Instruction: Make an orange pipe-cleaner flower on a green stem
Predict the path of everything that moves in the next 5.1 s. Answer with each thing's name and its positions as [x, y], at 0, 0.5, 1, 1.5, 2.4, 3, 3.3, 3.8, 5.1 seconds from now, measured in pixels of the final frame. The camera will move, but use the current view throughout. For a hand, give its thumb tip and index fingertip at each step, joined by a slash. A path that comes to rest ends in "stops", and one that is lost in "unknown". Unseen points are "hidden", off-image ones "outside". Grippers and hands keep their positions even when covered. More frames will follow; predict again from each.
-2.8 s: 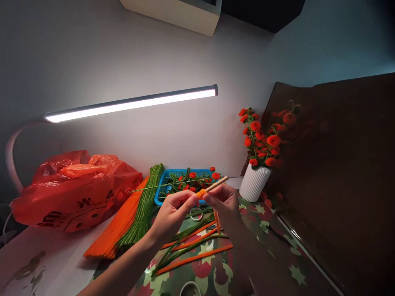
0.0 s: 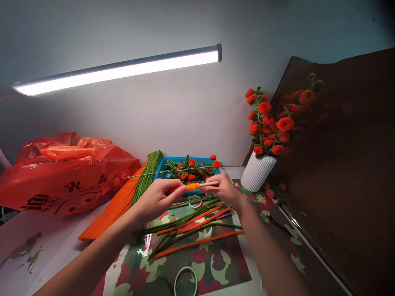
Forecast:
orange pipe cleaner: [193, 187] [192, 200] [187, 184] [189, 189] [185, 179] [185, 181] [188, 186] [186, 181] [189, 179]
thin wooden stick: [199, 186] [196, 200] [191, 183] [196, 189] [189, 178] [188, 181] [189, 186] [189, 181] [189, 179]
left hand: [188, 188]/[178, 202] [185, 201]/[169, 210] [180, 186]/[169, 197] [187, 190]/[171, 202] [180, 181]/[169, 193] [181, 184]/[164, 195] [182, 187]/[169, 198] [180, 184]/[165, 194] [183, 182]/[169, 196]
right hand: [198, 189]/[206, 196] [197, 196]/[210, 200] [195, 184]/[197, 193] [195, 192]/[200, 200] [192, 183]/[192, 190] [195, 185]/[191, 188] [194, 188]/[197, 192] [197, 183]/[195, 186] [202, 180]/[199, 183]

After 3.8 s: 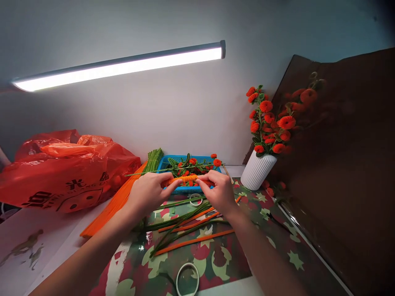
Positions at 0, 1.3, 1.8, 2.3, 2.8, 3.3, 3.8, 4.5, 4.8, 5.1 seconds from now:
orange pipe cleaner: [188, 178] [191, 177] [194, 190] [191, 183] [194, 177] [196, 176] [194, 181] [183, 189] [185, 189] [187, 192]
thin wooden stick: [190, 178] [191, 177] [194, 190] [191, 183] [194, 177] [196, 176] [197, 179] [195, 182] [197, 182] [199, 189]
left hand: [182, 181]/[167, 192] [185, 180]/[171, 193] [187, 191]/[170, 200] [184, 185]/[165, 195] [190, 181]/[175, 196] [191, 180]/[177, 196] [193, 181]/[183, 196] [190, 178]/[179, 193] [193, 182]/[188, 197] [194, 191]/[186, 204]
right hand: [199, 180]/[196, 184] [203, 178]/[200, 181] [205, 192]/[208, 193] [204, 176]/[203, 181] [208, 173]/[207, 178] [208, 171]/[206, 170] [200, 177]/[198, 180] [191, 185]/[189, 187] [185, 189]/[185, 191] [196, 193]/[190, 191]

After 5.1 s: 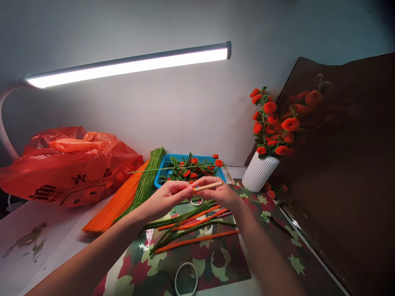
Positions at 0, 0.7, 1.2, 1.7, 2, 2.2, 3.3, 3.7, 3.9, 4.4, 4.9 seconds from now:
orange pipe cleaner: [188, 191] [184, 187] [190, 194] [184, 186] [195, 183] [195, 185] [201, 205] [203, 172] [199, 173] [195, 181] [186, 189]
thin wooden stick: [201, 188] [191, 184] [202, 196] [197, 182] [201, 176] [200, 175] [207, 194] [208, 172] [201, 173] [195, 181] [186, 190]
left hand: [195, 189]/[187, 203] [192, 186]/[186, 192] [192, 197]/[177, 197] [193, 184]/[179, 191] [195, 185]/[185, 198] [194, 187]/[187, 200] [199, 193]/[210, 207] [189, 178]/[187, 176] [186, 176]/[182, 173] [182, 177]/[180, 174] [181, 178]/[181, 176]
right hand: [197, 192]/[191, 190] [197, 187]/[191, 189] [199, 193]/[207, 184] [200, 184]/[199, 191] [197, 185]/[213, 191] [197, 187]/[213, 186] [210, 194]/[209, 192] [219, 170]/[218, 168] [216, 174]/[216, 172] [210, 190]/[207, 188] [194, 197]/[190, 203]

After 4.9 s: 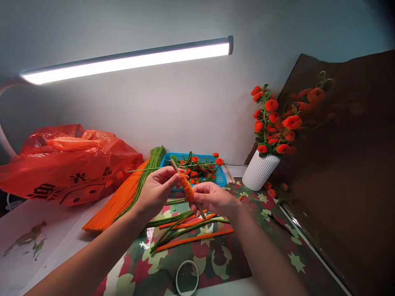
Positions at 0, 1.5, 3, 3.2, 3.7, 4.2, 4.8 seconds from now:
orange pipe cleaner: [187, 187] [191, 196] [187, 179] [188, 187] [184, 180] stops
thin wooden stick: [187, 188] [191, 197] [188, 183] [189, 189] [185, 181] stops
left hand: [182, 176]/[182, 175] [182, 176]/[186, 176] [192, 185]/[194, 187] [188, 183]/[194, 182] [189, 186]/[194, 183] [191, 185]/[196, 180] [188, 187]/[194, 181]
right hand: [194, 195]/[191, 202] [194, 187]/[185, 203] [188, 185]/[189, 196] [189, 186]/[185, 195] [187, 187]/[179, 188] [186, 188]/[177, 181] [185, 189]/[179, 191]

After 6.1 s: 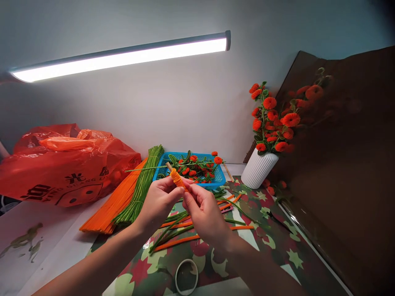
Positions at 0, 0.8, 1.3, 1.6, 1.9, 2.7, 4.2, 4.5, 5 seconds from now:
orange pipe cleaner: [179, 180] [179, 179] [178, 180] [182, 177] [183, 183] [189, 174] [182, 179] [184, 177] [185, 177]
thin wooden stick: [179, 180] [179, 179] [178, 180] [183, 179] [183, 185] [191, 179] [184, 189] [185, 187] [186, 186]
left hand: [189, 188]/[193, 184] [188, 188]/[192, 183] [191, 186]/[193, 184] [186, 180]/[192, 177] [178, 170]/[182, 167] [181, 174]/[188, 169] [185, 184]/[193, 182] [188, 183]/[188, 192] [191, 184]/[191, 194]
right hand: [182, 191]/[173, 183] [184, 191]/[175, 179] [184, 193]/[174, 183] [184, 189]/[177, 192] [186, 188]/[180, 198] [189, 180]/[186, 189] [182, 191]/[176, 200] [182, 188]/[177, 198] [181, 187]/[177, 200]

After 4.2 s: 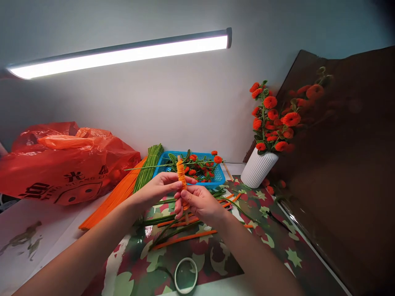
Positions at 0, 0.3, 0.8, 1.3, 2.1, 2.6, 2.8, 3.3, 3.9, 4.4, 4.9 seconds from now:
orange pipe cleaner: [182, 178] [184, 176] [185, 176] [182, 181] [183, 190] [192, 188] [202, 195] [192, 198] [193, 187] [196, 189] [192, 184]
thin wooden stick: [183, 188] [185, 186] [186, 185] [184, 188] [183, 190] [192, 188] [202, 195] [194, 198] [193, 187] [196, 189] [192, 184]
left hand: [185, 183]/[192, 181] [188, 182]/[187, 191] [191, 183]/[190, 193] [176, 169]/[186, 168] [178, 187]/[180, 183] [185, 187]/[186, 183] [186, 195]/[188, 189] [180, 201]/[185, 196] [185, 193]/[188, 184] [185, 190]/[187, 182] [184, 181]/[182, 180]
right hand: [182, 190]/[175, 199] [182, 187]/[177, 197] [181, 186]/[177, 199] [183, 191]/[177, 201] [186, 199]/[193, 210] [192, 187]/[187, 194] [202, 183]/[193, 209] [197, 199]/[200, 213] [201, 194]/[206, 203] [204, 186]/[203, 204] [200, 184]/[199, 200]

